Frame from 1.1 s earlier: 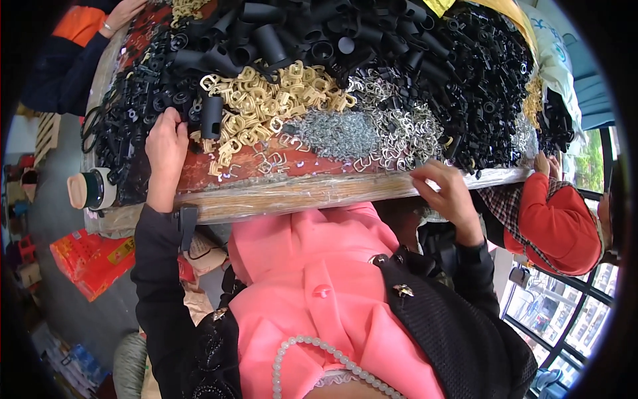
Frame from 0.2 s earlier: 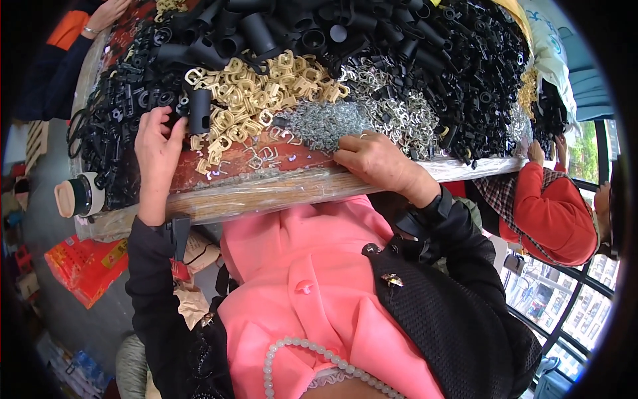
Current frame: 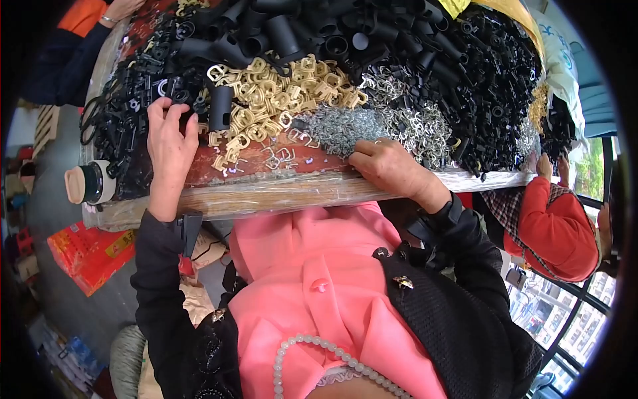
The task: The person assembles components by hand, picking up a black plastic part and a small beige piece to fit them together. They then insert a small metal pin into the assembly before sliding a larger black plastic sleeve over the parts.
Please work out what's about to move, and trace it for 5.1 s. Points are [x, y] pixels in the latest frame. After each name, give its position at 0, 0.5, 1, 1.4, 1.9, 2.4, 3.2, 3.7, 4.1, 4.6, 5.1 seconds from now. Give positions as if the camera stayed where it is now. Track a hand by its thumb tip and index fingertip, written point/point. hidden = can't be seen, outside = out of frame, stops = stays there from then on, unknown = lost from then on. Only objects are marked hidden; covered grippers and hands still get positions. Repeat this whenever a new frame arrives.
black plastic slotted part with stem: hidden hidden [162, 123] [168, 168] [304, 248] [313, 251] [332, 168] [337, 179] [342, 185] [337, 177] [330, 169]
small metal pin: hidden hidden hidden hidden [362, 161] [364, 163] [341, 174] hidden hidden hidden hidden
left hand: [191, 114]/[183, 104] [193, 128]/[186, 108] [154, 133]/[155, 119] [160, 146]/[168, 139] [308, 260]/[319, 222] [315, 262]/[328, 228] [324, 166]/[335, 153] [328, 181]/[336, 168] [339, 194]/[350, 182] [332, 180]/[341, 173] [321, 175]/[329, 167]
right hand: [360, 167]/[362, 165] [355, 164]/[356, 160] [345, 158]/[350, 157] [347, 157]/[350, 153] [364, 162]/[363, 163] [369, 163]/[366, 169] [348, 182]/[351, 176] [346, 193]/[345, 186] [347, 201]/[350, 196] [428, 147]/[434, 143] [420, 136]/[420, 139]

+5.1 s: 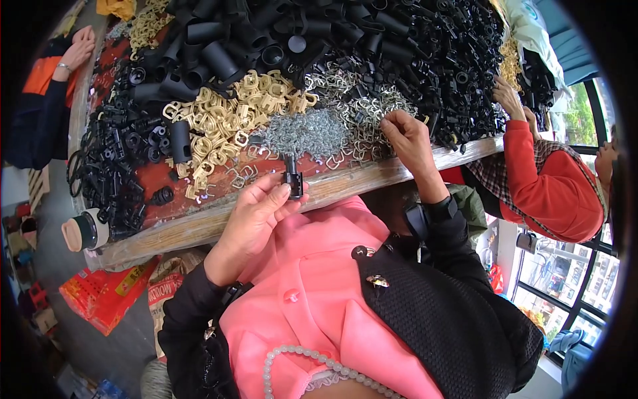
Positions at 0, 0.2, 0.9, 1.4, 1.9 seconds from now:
silver U-shaped metal clip: [383, 120] [372, 133] [317, 187] [314, 184] [310, 198]
right hand: [383, 123]/[384, 126] [374, 133]/[377, 144] [323, 192]/[330, 200] [320, 188]/[327, 184] [315, 193]/[315, 187]

